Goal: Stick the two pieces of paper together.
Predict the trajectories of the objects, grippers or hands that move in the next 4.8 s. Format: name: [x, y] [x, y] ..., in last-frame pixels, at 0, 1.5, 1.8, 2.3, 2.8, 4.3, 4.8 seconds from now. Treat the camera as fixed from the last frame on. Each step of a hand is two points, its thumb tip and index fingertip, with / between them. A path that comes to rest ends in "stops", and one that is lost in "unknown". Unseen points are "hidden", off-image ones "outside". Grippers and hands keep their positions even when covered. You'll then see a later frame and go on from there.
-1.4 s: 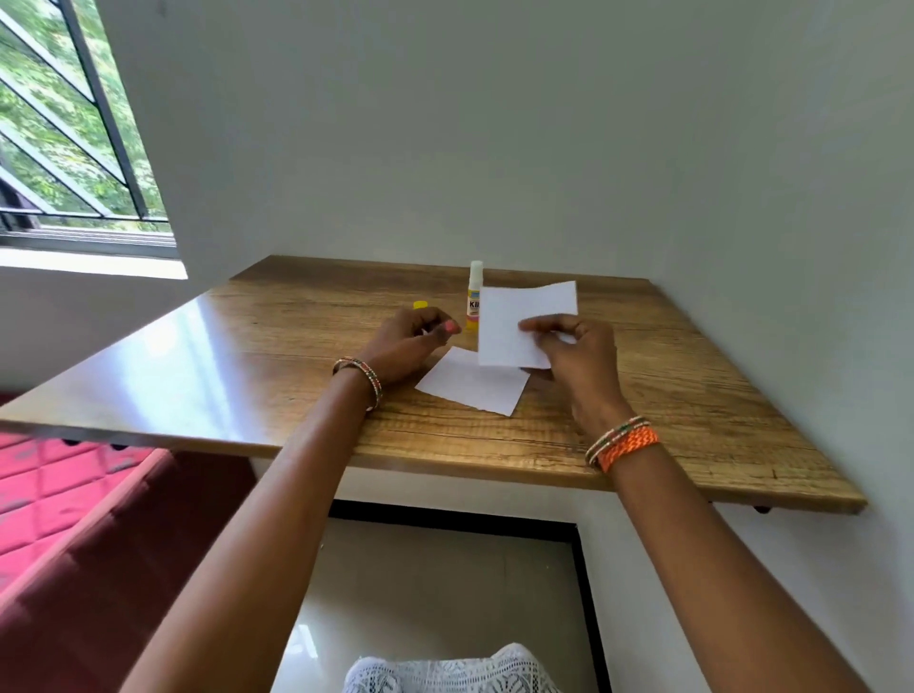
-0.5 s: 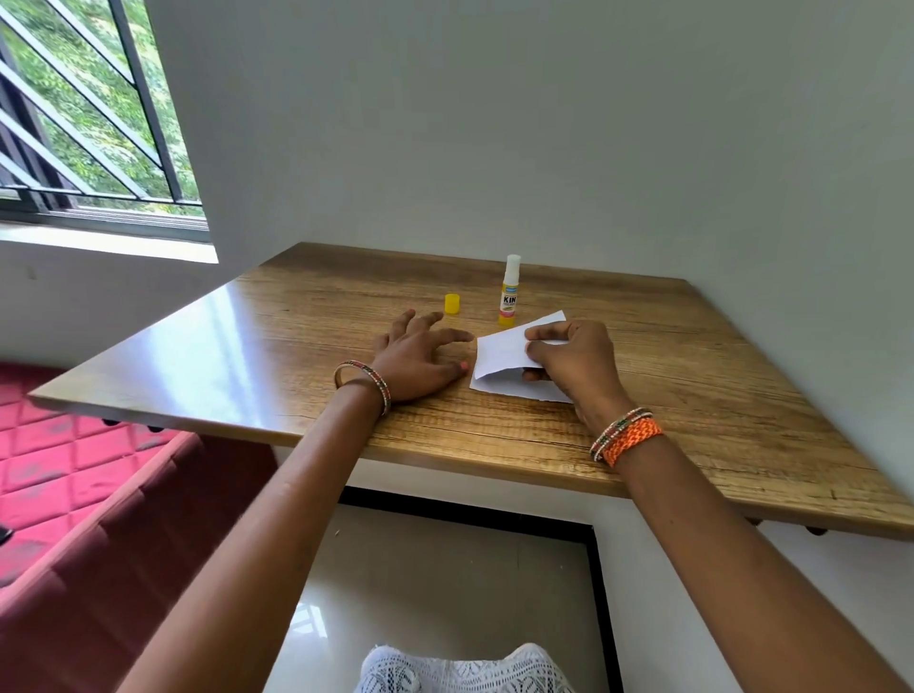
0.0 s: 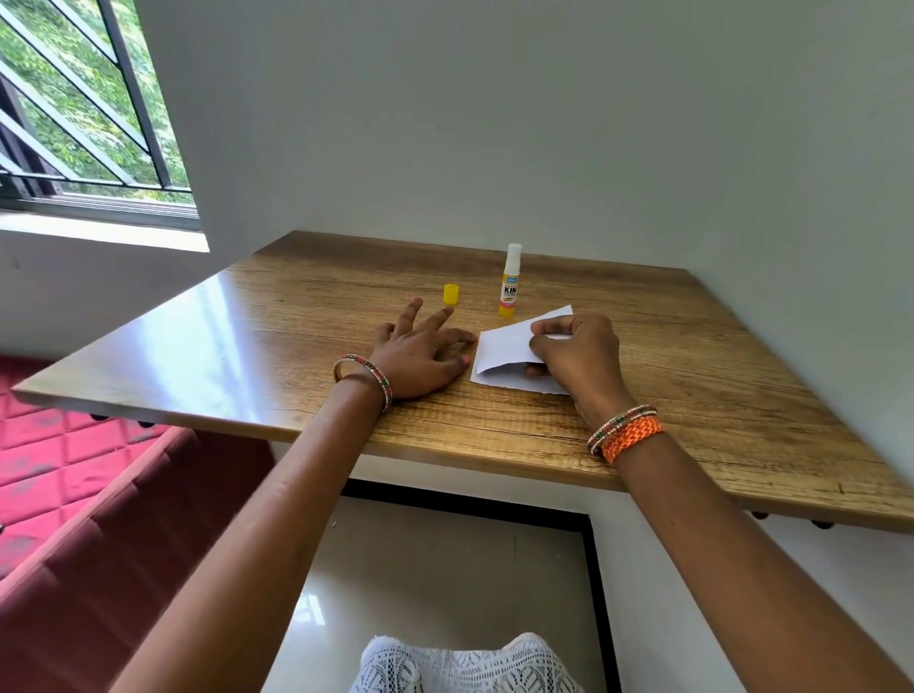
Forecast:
white paper piece: [523, 342] [515, 346] [514, 345] [512, 347] [509, 353] [527, 359] [527, 359]
left hand: [468, 354]/[477, 329] [467, 355]/[476, 332] [468, 351]/[477, 333] [478, 363]/[476, 336] [479, 363]/[484, 337] [459, 370]/[467, 324] [484, 367]/[479, 340]
right hand: [529, 341]/[530, 328] [526, 335]/[531, 317] [525, 337]/[531, 317] [520, 339]/[527, 315] [515, 349]/[517, 319] [424, 334]/[471, 316] [487, 349]/[500, 333]

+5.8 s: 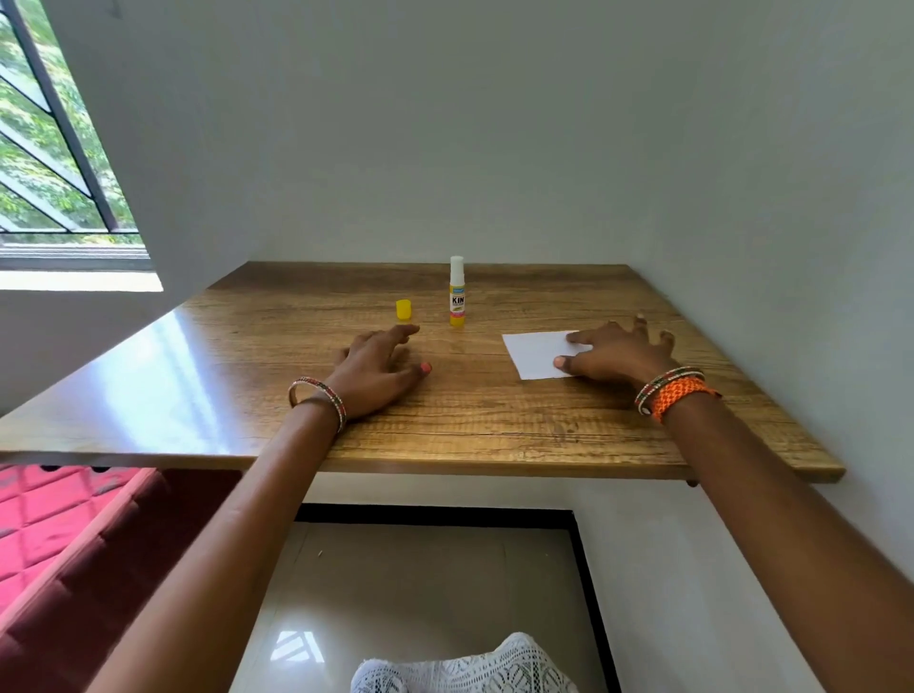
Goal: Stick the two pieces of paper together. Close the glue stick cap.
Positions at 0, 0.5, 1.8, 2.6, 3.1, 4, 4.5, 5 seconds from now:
white paper piece: [550, 353] [581, 351] stops
glue stick: [457, 291] [457, 291] [443, 230] [418, 224] [410, 228] [409, 229] [412, 232] [416, 234]
left hand: [432, 363]/[421, 323] [430, 355]/[421, 325] [450, 238]/[456, 251] [422, 232]/[441, 240] [418, 227]/[439, 232] [426, 230]/[436, 231] [429, 233]/[436, 236] [428, 231]/[435, 241]
right hand: [554, 362]/[571, 335] [539, 303]/[555, 275] [437, 247]/[451, 248] [425, 247]/[444, 253] [421, 256]/[430, 251] [442, 244]/[435, 255] [440, 244]/[434, 253] [430, 255]/[444, 252]

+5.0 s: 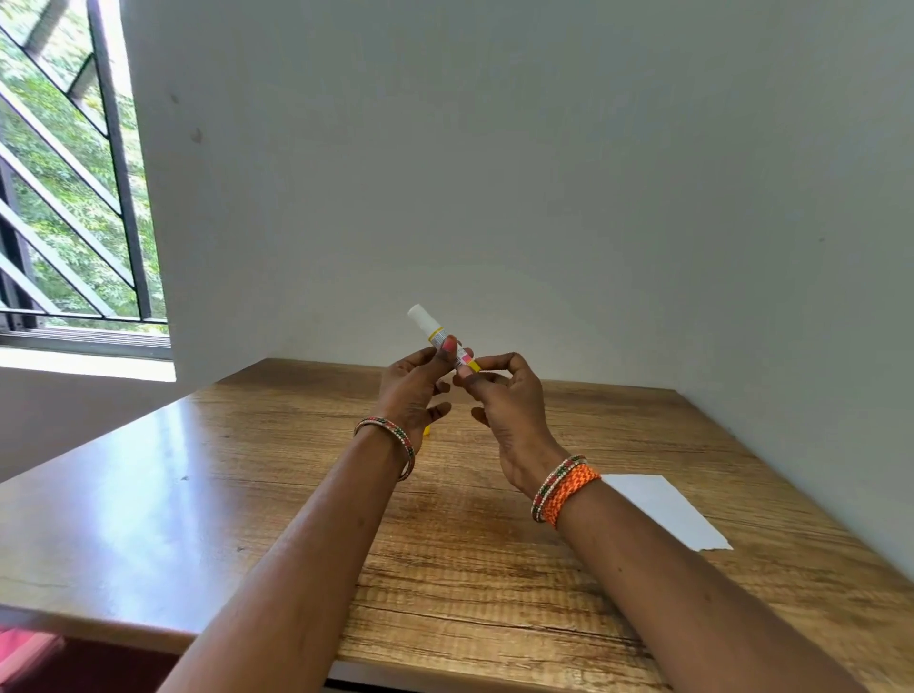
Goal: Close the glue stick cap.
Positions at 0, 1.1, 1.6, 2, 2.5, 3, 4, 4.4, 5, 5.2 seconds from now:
left hand: [459, 338]/[466, 349] [460, 338]/[473, 337] [467, 343]/[481, 338] [467, 329]/[466, 349] [475, 350]/[487, 332] [473, 352]/[477, 337] [476, 341]/[481, 324] [469, 339]/[475, 328] stops
right hand: [459, 365]/[475, 363] [462, 346]/[455, 358] [472, 350]/[473, 362] [473, 344]/[449, 367] [484, 338]/[456, 352] [484, 340]/[461, 344] [481, 336]/[476, 349] [477, 339]/[467, 339] [469, 354]/[479, 342] [480, 340]/[471, 345]

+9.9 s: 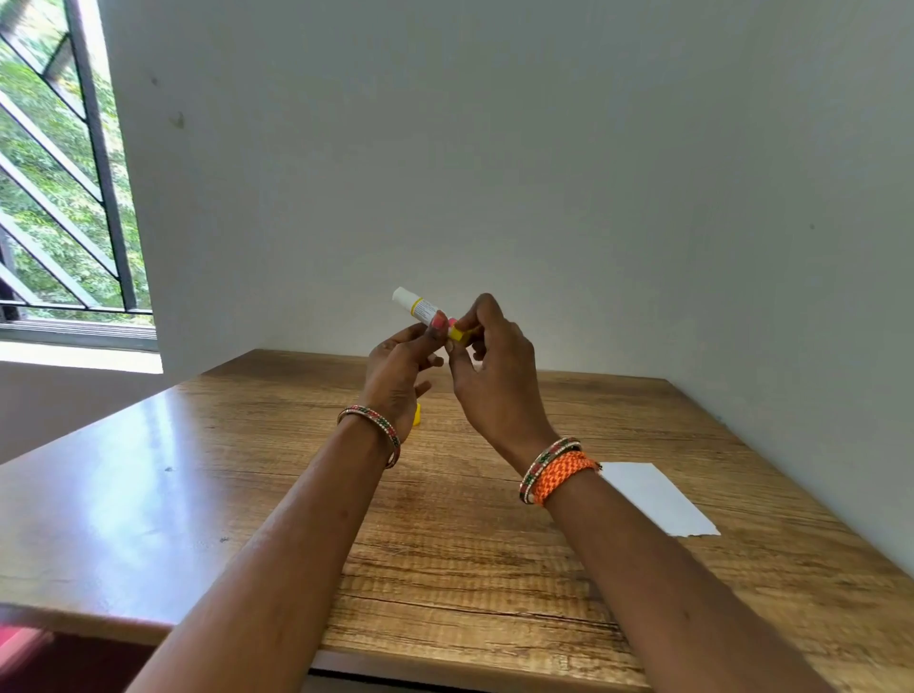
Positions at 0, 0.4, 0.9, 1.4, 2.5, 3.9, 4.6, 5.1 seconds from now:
glue stick: [428, 314] [432, 315] [441, 317] [434, 321] [393, 375] [415, 375] [420, 374] [431, 387]
yellow glue stick cap: [417, 413] [417, 413] [417, 413] hidden [460, 382] [449, 369] [439, 371] [448, 380]
left hand: [450, 315]/[456, 322] [455, 321]/[460, 320] [466, 331]/[464, 318] [460, 323]/[462, 330] [392, 386]/[387, 362] [406, 384]/[405, 356] [411, 387]/[420, 366] [427, 386]/[433, 373]
right hand: [449, 341]/[457, 327] [464, 324]/[469, 328] [467, 333]/[466, 330] [461, 328]/[470, 332] [447, 386]/[460, 383] [456, 375]/[452, 362] [449, 372]/[453, 361] [457, 377]/[461, 368]

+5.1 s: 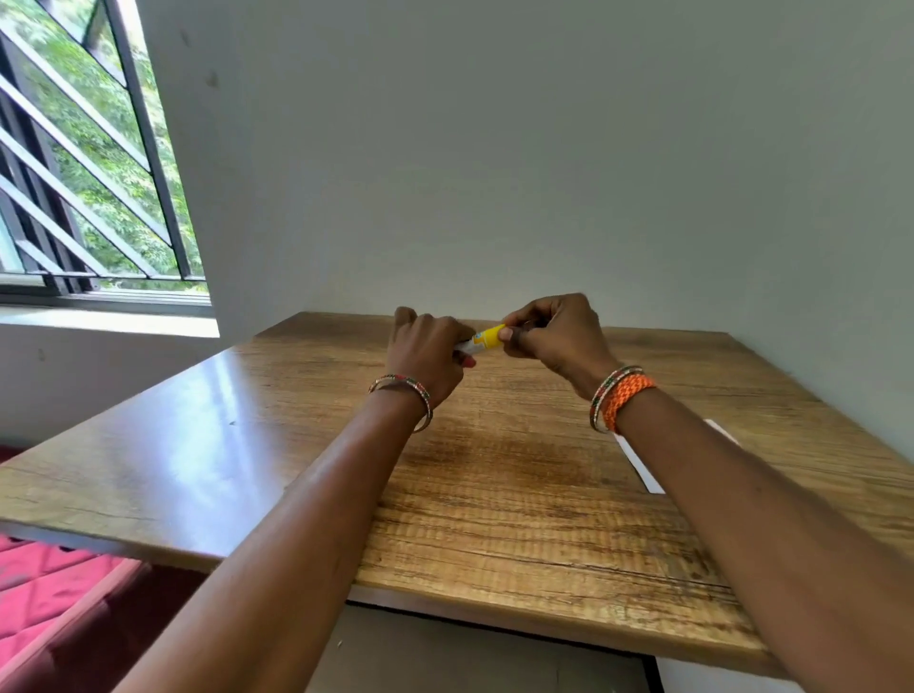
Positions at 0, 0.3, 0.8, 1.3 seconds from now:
white paper piece: [646, 469] [646, 469] [594, 409] [556, 357]
glue stick: [474, 344] [508, 347] [499, 358] [496, 344]
yellow glue stick cap: [493, 336] [513, 321] [499, 333] [494, 324]
left hand: [471, 343]/[476, 329] [525, 361]/[512, 349] [516, 374]/[501, 355] [507, 360]/[498, 342]
right hand: [501, 333]/[505, 324] [515, 299]/[519, 299] [593, 410]/[584, 393] [565, 332]/[568, 297]

